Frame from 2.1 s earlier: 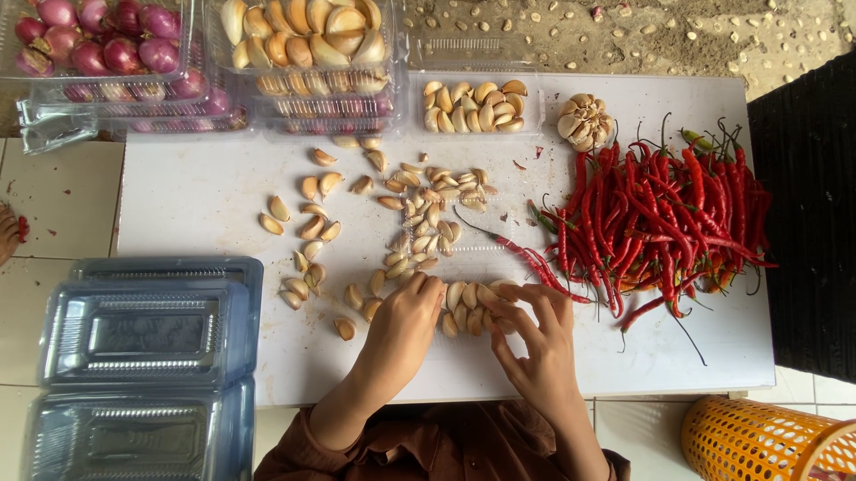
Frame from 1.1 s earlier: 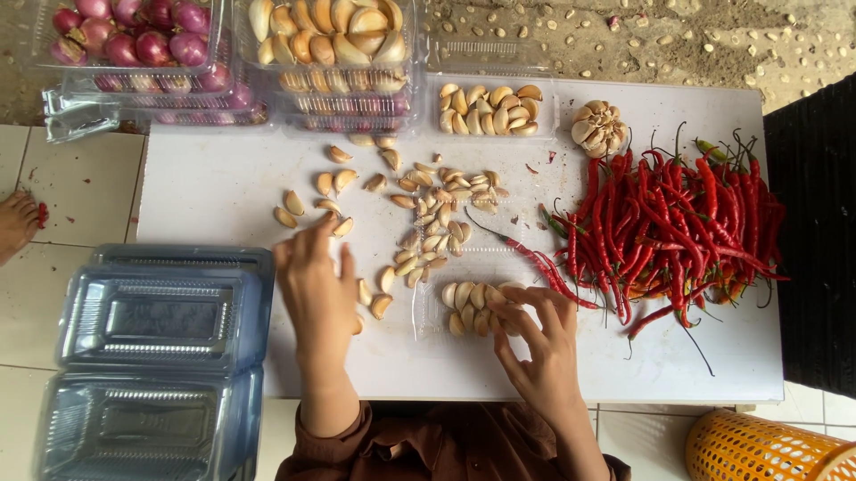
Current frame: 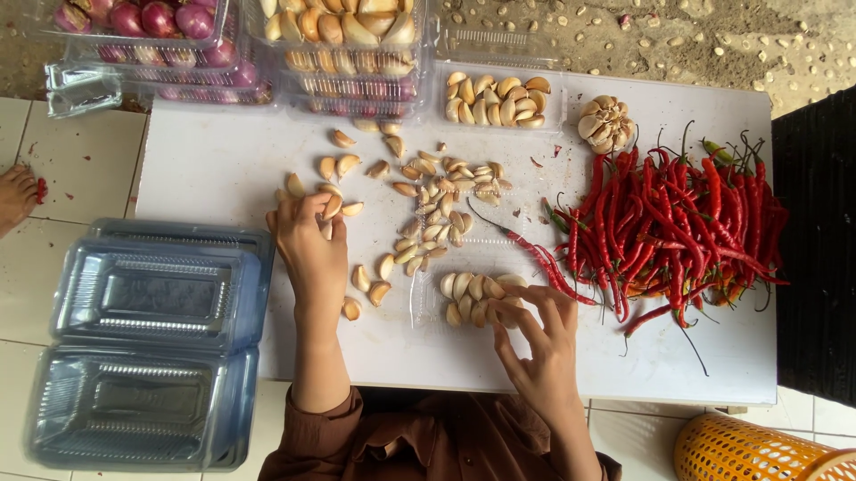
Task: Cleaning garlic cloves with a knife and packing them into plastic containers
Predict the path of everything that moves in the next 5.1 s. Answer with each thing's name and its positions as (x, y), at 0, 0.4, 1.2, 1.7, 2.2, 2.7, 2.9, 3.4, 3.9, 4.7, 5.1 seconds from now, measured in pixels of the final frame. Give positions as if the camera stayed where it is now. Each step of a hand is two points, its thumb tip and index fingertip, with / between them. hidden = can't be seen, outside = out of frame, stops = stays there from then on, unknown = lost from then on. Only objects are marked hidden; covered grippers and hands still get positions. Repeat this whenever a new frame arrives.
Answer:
orange-tan garlic clove: (330, 206) (400, 238) (438, 312) (438, 313) (438, 311) hidden hidden hidden hidden (436, 306) (436, 306)
tan garlic clove: (379, 291) (379, 291) (379, 291) (379, 291) (379, 291) (379, 291) (379, 291) (379, 291) hidden hidden (387, 269)
long red chili pepper: (543, 265) (543, 265) hidden hidden hidden hidden (555, 302) stops
left hand: (332, 220)/(330, 205) (403, 251)/(405, 228) (429, 306)/(445, 317) (427, 301)/(451, 315) (437, 309)/(439, 300) (454, 353)/(442, 296) (454, 353)/(441, 309) (444, 345)/(432, 316) (412, 312)/(415, 296) (389, 271)/(391, 253) (388, 273)/(392, 264)
right hand: (500, 322)/(494, 302) (503, 319)/(497, 299) (498, 318)/(494, 298) (512, 309)/(504, 289) (511, 306)/(508, 286) (495, 317)/(505, 293) (471, 318)/(471, 293) (448, 316)/(435, 288) (448, 319)/(440, 287) (464, 311)/(456, 287) (463, 308)/(456, 288)

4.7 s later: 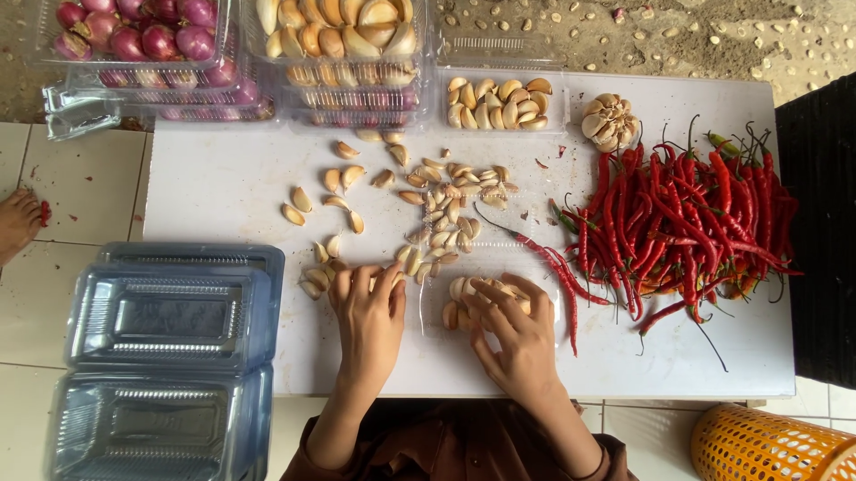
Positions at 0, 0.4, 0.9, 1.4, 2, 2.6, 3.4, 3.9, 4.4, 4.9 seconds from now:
tan garlic clove: hidden (398, 279) hidden hidden (444, 290) stops
left hand: (399, 282)/(401, 264) (399, 284)/(402, 275) (441, 292)/(444, 282) (448, 284)/(448, 275) (436, 314)/(435, 292) (448, 322)/(437, 294) (451, 324)/(434, 286) (450, 325)/(437, 291) (443, 335)/(440, 297) (440, 331)/(441, 296)
right hand: (478, 319)/(469, 296) (477, 316)/(469, 297) (478, 319)/(471, 295) (479, 318)/(471, 297) (482, 318)/(475, 297) (478, 319)/(475, 297) (454, 320)/(448, 296) (458, 318)/(450, 295) (457, 330)/(444, 314) (452, 326)/(446, 308)

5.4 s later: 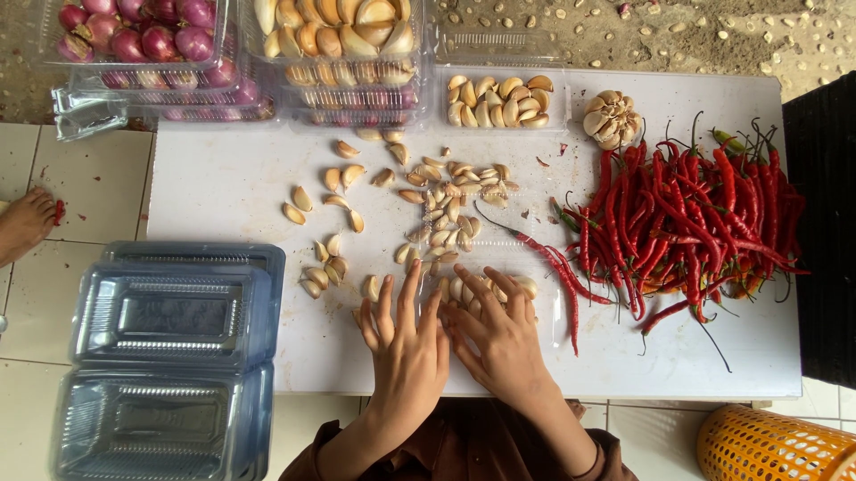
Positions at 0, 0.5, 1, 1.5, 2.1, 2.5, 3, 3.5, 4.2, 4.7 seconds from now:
pale garlic clove: (338, 265) (354, 272) (370, 280) (442, 320) hidden hidden hidden hidden hidden hidden
left hand: (437, 330)/(443, 290) (353, 278)/(344, 253) (367, 290)/(378, 272) (439, 330)/(441, 315) (400, 317)/(418, 307) (402, 329)/(424, 313) (414, 332)/(428, 317) (416, 332)/(431, 319) (368, 298)/(353, 278) (380, 296)/(380, 279)
right hand: (450, 324)/(444, 304) (459, 326)/(449, 304) (468, 323)/(458, 301) (434, 329)/(446, 300) (440, 317)/(446, 296) (429, 316)/(438, 299) (451, 308)/(438, 287) (455, 300)/(438, 289) (453, 308)/(435, 289) (471, 305)/(451, 289)

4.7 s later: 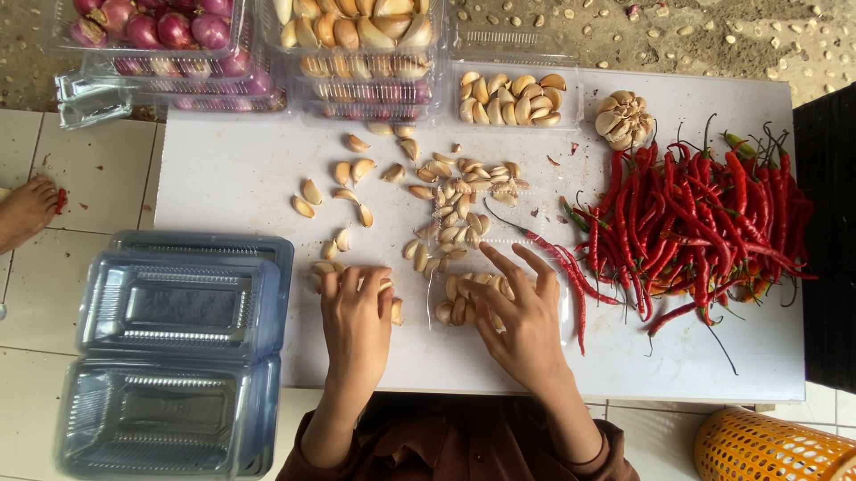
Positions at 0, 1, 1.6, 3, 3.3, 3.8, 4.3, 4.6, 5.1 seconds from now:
small clear plastic clamshell container: (496, 299) (499, 302) (503, 301) (500, 309) (496, 307) (499, 296) (500, 212) (501, 178) (503, 174)
left hand: (389, 292)/(389, 275) (447, 287)/(450, 278) (446, 284)/(446, 277) (428, 277)/(450, 281) (450, 308)/(420, 263) (466, 302)/(446, 258) (456, 207)/(434, 164) (455, 169)/(431, 132) (461, 167)/(449, 134)
right hand: (481, 302)/(462, 286) (475, 305)/(461, 285) (483, 303)/(469, 284) (607, 287)/(568, 281) (549, 308)/(568, 276) (566, 295)/(572, 290) (604, 102)/(598, 118) (553, 55)/(563, 47) (600, 20)/(567, 13)

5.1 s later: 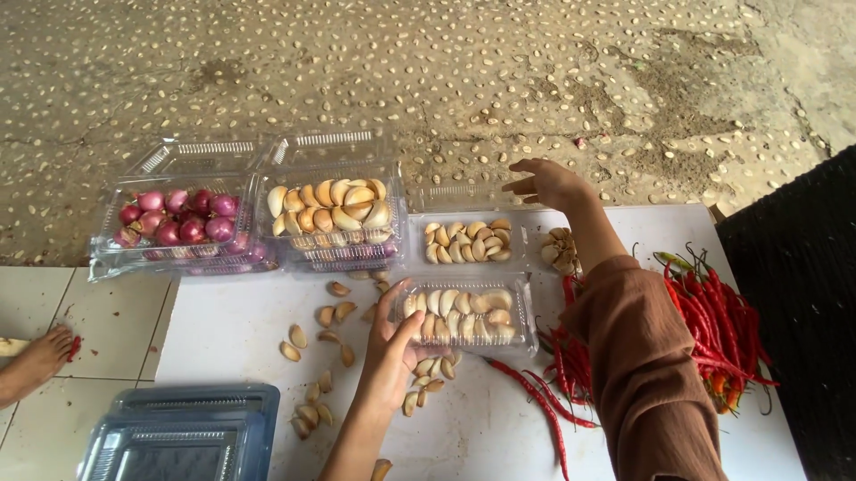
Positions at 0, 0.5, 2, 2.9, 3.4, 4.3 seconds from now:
small clear plastic clamshell container: (460, 314) (463, 321) (475, 239) (494, 227) (488, 222) (479, 225)
left hand: (421, 314)/(413, 282) (423, 319)/(415, 283) (436, 251)/(430, 233) (440, 287)/(439, 262) (434, 286)/(441, 262) (429, 289)/(425, 265)
right hand: (534, 174)/(509, 169) (546, 131)/(516, 161) (537, 223)/(532, 228) (558, 207)/(558, 212) (545, 209)/(547, 219) (542, 212)/(538, 220)

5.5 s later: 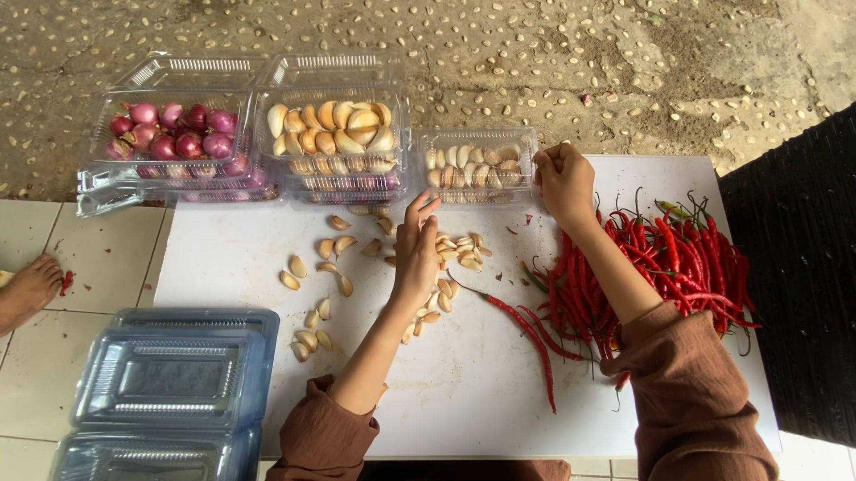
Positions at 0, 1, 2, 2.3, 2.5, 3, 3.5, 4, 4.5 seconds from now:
left hand: (432, 221)/(431, 190) (435, 224)/(430, 185) (428, 220)/(412, 202) (426, 222)/(410, 205) (422, 223)/(407, 206) (374, 327)/(374, 316) outside/(192, 478) outside/(203, 479) outside
right hand: (540, 153)/(537, 164) (545, 158)/(541, 165) (562, 151)/(539, 165) (560, 153)/(543, 162) (558, 154)/(546, 162) (498, 215)/(501, 206) (320, 435)/(308, 433) outside/(211, 480) outside/(229, 475)

